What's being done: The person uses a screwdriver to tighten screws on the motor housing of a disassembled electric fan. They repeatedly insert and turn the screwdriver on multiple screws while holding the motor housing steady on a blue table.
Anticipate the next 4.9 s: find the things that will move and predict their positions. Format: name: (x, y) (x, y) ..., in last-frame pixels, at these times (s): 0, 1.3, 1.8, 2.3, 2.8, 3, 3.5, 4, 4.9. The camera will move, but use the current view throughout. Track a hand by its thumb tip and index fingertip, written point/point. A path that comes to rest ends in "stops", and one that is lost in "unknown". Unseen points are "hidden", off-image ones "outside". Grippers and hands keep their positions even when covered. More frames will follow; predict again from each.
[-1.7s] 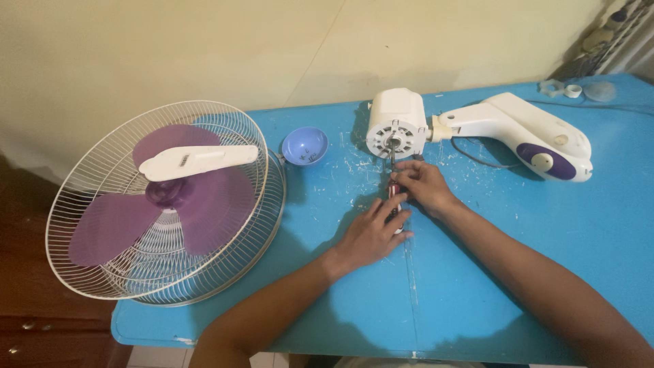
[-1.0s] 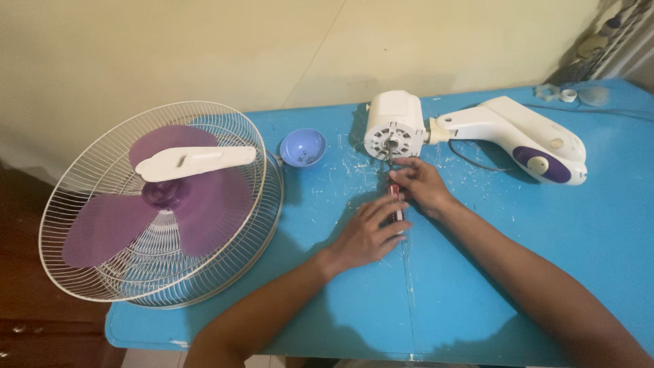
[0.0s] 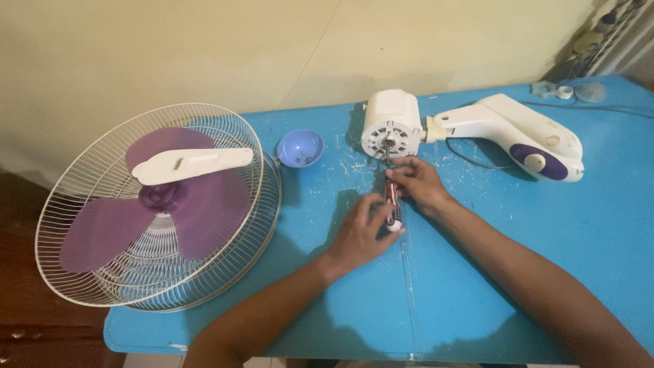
red-handled screwdriver: (390, 194) (362, 182) (360, 178) (373, 180) (362, 176) (361, 175) stops
left hand: (398, 234)/(393, 209) (359, 206)/(345, 178) (358, 192)/(353, 174) (373, 191)/(372, 179) (359, 189)/(360, 171) (363, 185)/(356, 172) (360, 186)/(357, 174) (363, 186)/(354, 171) (361, 186)/(349, 172)
right hand: (390, 173)/(392, 164) (438, 149)/(445, 126) (432, 125)/(440, 109) (430, 129)/(439, 113) (419, 139)/(433, 117) stops

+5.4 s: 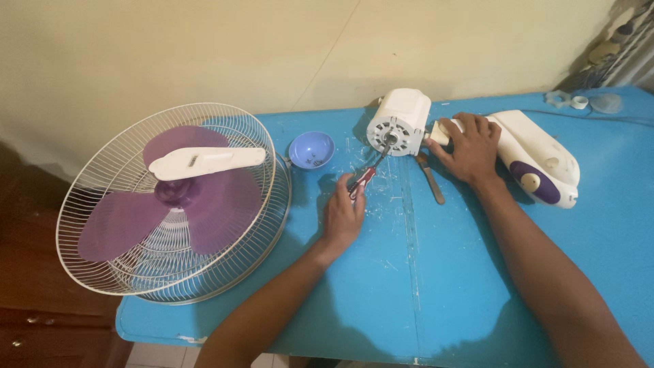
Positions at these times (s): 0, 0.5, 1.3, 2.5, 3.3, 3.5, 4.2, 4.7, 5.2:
left hand: (361, 189)/(350, 173) (364, 204)/(363, 181) (358, 200)/(364, 180) (371, 188)/(368, 171) (366, 191)/(375, 176) (368, 181)/(363, 169) (367, 180)/(365, 169) (360, 170)/(356, 170) (362, 175)/(361, 168)

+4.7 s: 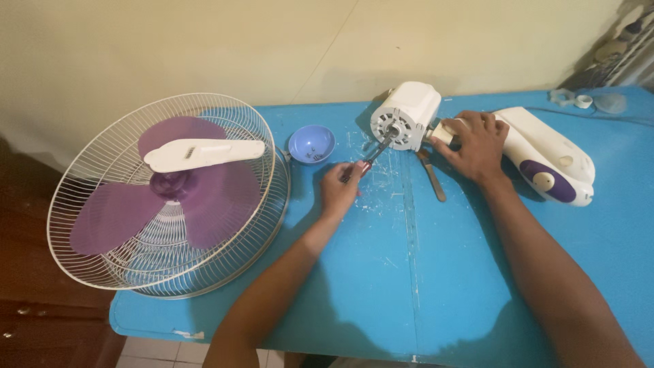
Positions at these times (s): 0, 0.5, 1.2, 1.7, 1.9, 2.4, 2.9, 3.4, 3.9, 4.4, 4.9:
red-handled screwdriver: (365, 167) (364, 166) (368, 163) (368, 165) (366, 165) (366, 162) (367, 165) (370, 162) (370, 166) (382, 177) (391, 187)
left hand: (361, 164)/(356, 165) (363, 170)/(362, 162) (367, 174)/(365, 166) (367, 173)/(364, 164) (361, 169)/(359, 163) (359, 162)/(365, 162) (367, 169)/(366, 161) (370, 172)/(369, 162) (370, 175)/(368, 165) (380, 184)/(382, 176) (387, 193)/(390, 185)

